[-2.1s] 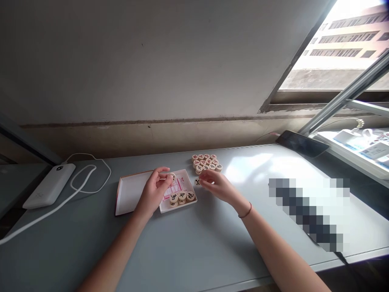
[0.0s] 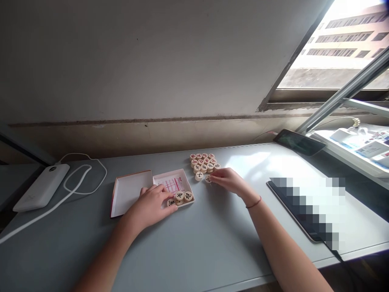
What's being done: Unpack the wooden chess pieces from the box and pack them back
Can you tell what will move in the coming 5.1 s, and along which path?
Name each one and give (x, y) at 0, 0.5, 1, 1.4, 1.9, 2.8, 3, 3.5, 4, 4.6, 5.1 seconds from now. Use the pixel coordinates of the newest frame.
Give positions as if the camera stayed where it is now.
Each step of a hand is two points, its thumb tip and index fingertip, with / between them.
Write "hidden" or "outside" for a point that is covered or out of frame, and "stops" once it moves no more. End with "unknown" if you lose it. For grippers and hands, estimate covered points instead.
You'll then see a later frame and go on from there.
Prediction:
round wooden piece, black character: (171, 202) (180, 197) (208, 177) (208, 176) (208, 175) stops
round wooden piece, black character: (179, 196) (180, 196) (180, 196) (180, 196) (181, 195) (214, 178) (215, 177) (214, 178) (214, 178) hidden hidden
round wooden piece, black character: hidden hidden hidden hidden hidden (180, 199) (180, 199) (196, 182) (215, 173) stops
left hand: (176, 205)/(174, 200) (178, 193)/(178, 195) (186, 195)/(188, 190) (185, 199)/(187, 189) (184, 197)/(187, 190) (185, 203)/(181, 198) (185, 202)/(181, 201) (186, 190)/(185, 186) (183, 192)/(185, 185) (184, 193)/(187, 190) (188, 202)/(189, 199)
right hand: (209, 177)/(215, 184) (189, 191)/(191, 195) (209, 178)/(221, 185) (208, 182)/(220, 187) (204, 182)/(211, 187) (214, 178)/(221, 185) (214, 174)/(225, 181) (198, 185)/(201, 190) (214, 175)/(224, 182) (212, 178)/(221, 183) (193, 192)/(188, 198)

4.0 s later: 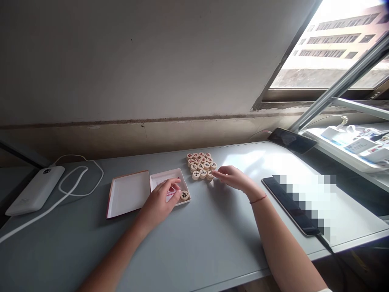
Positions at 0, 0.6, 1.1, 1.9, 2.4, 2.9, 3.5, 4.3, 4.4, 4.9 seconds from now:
red-edged box lid: (128, 194) (128, 194) (128, 194) (128, 194) (128, 194) (128, 194) (132, 196) (132, 196) (132, 196) (135, 189)
folded red-lined chessboard sheet: (170, 186) (170, 186) (170, 186) (170, 186) (170, 186) (170, 186) (170, 186) (197, 189) (210, 192) (213, 195)
round wooden piece, black character: (185, 195) (185, 195) (187, 197) (219, 175) hidden hidden hidden hidden hidden hidden
round wooden piece, black character: hidden hidden hidden (185, 189) (194, 192) (217, 171) hidden hidden hidden (216, 170)
left hand: (180, 191)/(181, 184) (181, 192)/(183, 189) (184, 201)/(185, 198) (186, 193)/(187, 185) (192, 199)/(190, 189) (158, 181)/(158, 178) (155, 186)/(160, 184) (154, 188)/(160, 185) (155, 188)/(160, 189) (154, 181)/(159, 182)
right hand: (210, 173)/(220, 181) (209, 177)/(217, 182) (189, 191)/(184, 197) (220, 174)/(229, 182) (197, 187)/(201, 193) (218, 171)/(228, 179) (200, 175)/(201, 180) (203, 182)/(203, 177) (215, 185)/(214, 177) (212, 187)/(211, 189)

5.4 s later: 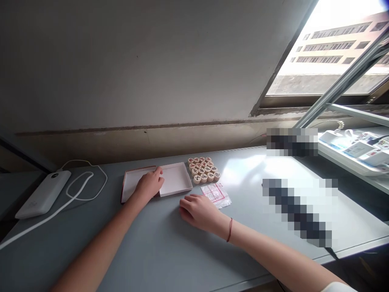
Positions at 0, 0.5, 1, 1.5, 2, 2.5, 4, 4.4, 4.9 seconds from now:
white box tray: (174, 179) (175, 177) (175, 177) (175, 177) (175, 177) (175, 177) (179, 198) stops
round wooden piece, red character: (190, 160) (190, 160) (190, 160) (190, 160) (190, 160) (190, 160) hidden hidden (173, 178)
left hand: (158, 177)/(162, 173) (174, 207)/(170, 217) (174, 208)/(169, 217) (174, 208)/(168, 217) (174, 208)/(169, 217) (173, 193)/(176, 189) (159, 192)/(162, 183) (163, 195)/(165, 185) (175, 211)/(173, 203)
right hand: (183, 208)/(186, 212) (183, 207)/(191, 214) (184, 208)/(193, 214) (184, 208)/(193, 214) (185, 208)/(193, 215) (194, 210)/(200, 211) (182, 174)/(181, 170) (192, 164)/(192, 167) (174, 181)/(171, 178)

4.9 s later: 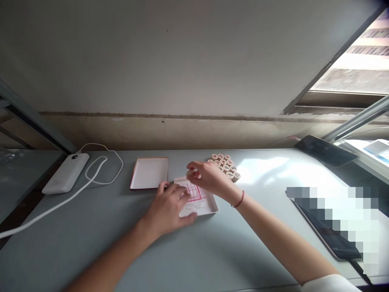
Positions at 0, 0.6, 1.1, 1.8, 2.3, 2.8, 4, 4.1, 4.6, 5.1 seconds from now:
round wooden piece, red character: (191, 173) (181, 181) (179, 180) (180, 182) (180, 182) hidden hidden hidden hidden hidden
round wooden piece, red character: (215, 157) (215, 157) (215, 157) (213, 156) (214, 156) (193, 176) (188, 182) stops
round wooden piece, red character: (221, 157) (221, 157) (221, 157) (221, 157) (221, 157) (221, 157) (221, 157) (221, 157) (219, 155) (200, 175)
left hand: (192, 207)/(189, 198) (175, 191)/(178, 176) (179, 185)/(181, 175) (185, 185)/(183, 175) (184, 180)/(185, 176) (190, 183)/(193, 172) (186, 188)/(188, 176) (188, 185)/(190, 176) (194, 189)/(190, 173) (200, 181)/(203, 171)
right hand: (191, 176)/(188, 173) (182, 185)/(178, 180) (188, 181)/(186, 175) (214, 156)/(211, 154) (214, 158)/(212, 155) (188, 180)/(187, 169) (198, 182)/(195, 178) (209, 169)/(205, 166) (217, 157)/(217, 153) (201, 177)/(200, 174)

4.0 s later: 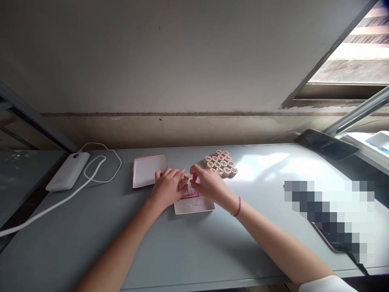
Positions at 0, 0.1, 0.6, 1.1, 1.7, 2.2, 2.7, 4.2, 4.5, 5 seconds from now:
round wooden piece, red character: (219, 152) (219, 152) (217, 152) (196, 171) (197, 181) (195, 180) stops
round wooden piece, red character: (226, 153) (226, 153) (226, 153) (226, 153) (226, 153) (226, 153) (224, 152) (225, 152) (226, 148) (213, 167)
left hand: (184, 184)/(186, 172) (186, 181)/(187, 173) (191, 184)/(187, 170) (197, 176)/(199, 167) (185, 185)/(192, 173) (189, 185)/(193, 172) (186, 185)/(188, 174) (187, 182)/(188, 175) (187, 176)/(189, 167) (202, 178)/(203, 176)
right hand: (195, 178)/(192, 174) (205, 165)/(202, 162) (215, 153)/(215, 150) (196, 172)/(196, 169) (199, 182)/(196, 182) (197, 181)/(195, 180) (219, 152)/(223, 151) (222, 156)/(221, 153) (222, 151)/(220, 149) (209, 169)/(211, 164)

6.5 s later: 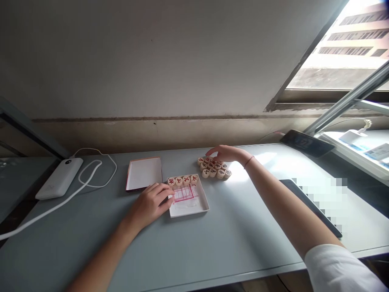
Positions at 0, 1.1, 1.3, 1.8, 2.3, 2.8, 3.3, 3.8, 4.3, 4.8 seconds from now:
round wooden piece, red character: (201, 160) (199, 158) (190, 165) (174, 192) (173, 192) (172, 191) (172, 191) hidden hidden hidden
round wooden piece, red character: hidden hidden hidden (207, 160) (207, 160) (207, 159) (207, 158) (183, 173) (196, 180) (196, 185)
round wooden piece, red character: hidden hidden hidden hidden hidden hidden hidden (183, 177) (181, 191) (183, 194)
left hand: (172, 197)/(175, 195) (175, 224)/(176, 207) (178, 216)/(175, 201) (162, 196)/(169, 198) (163, 194)/(169, 194) (164, 193)/(170, 193) (168, 194)/(173, 191) (176, 188)/(178, 174) (180, 193)/(185, 188) (187, 196)/(186, 186)
right hand: (216, 160)/(206, 157) (198, 162)/(196, 159) (189, 167)/(186, 163) (178, 195)/(173, 194) (179, 196)/(173, 196) (193, 168)/(193, 168) (205, 162)/(205, 160) (185, 175)/(180, 165) (195, 180)/(194, 177) (195, 190)/(189, 184)

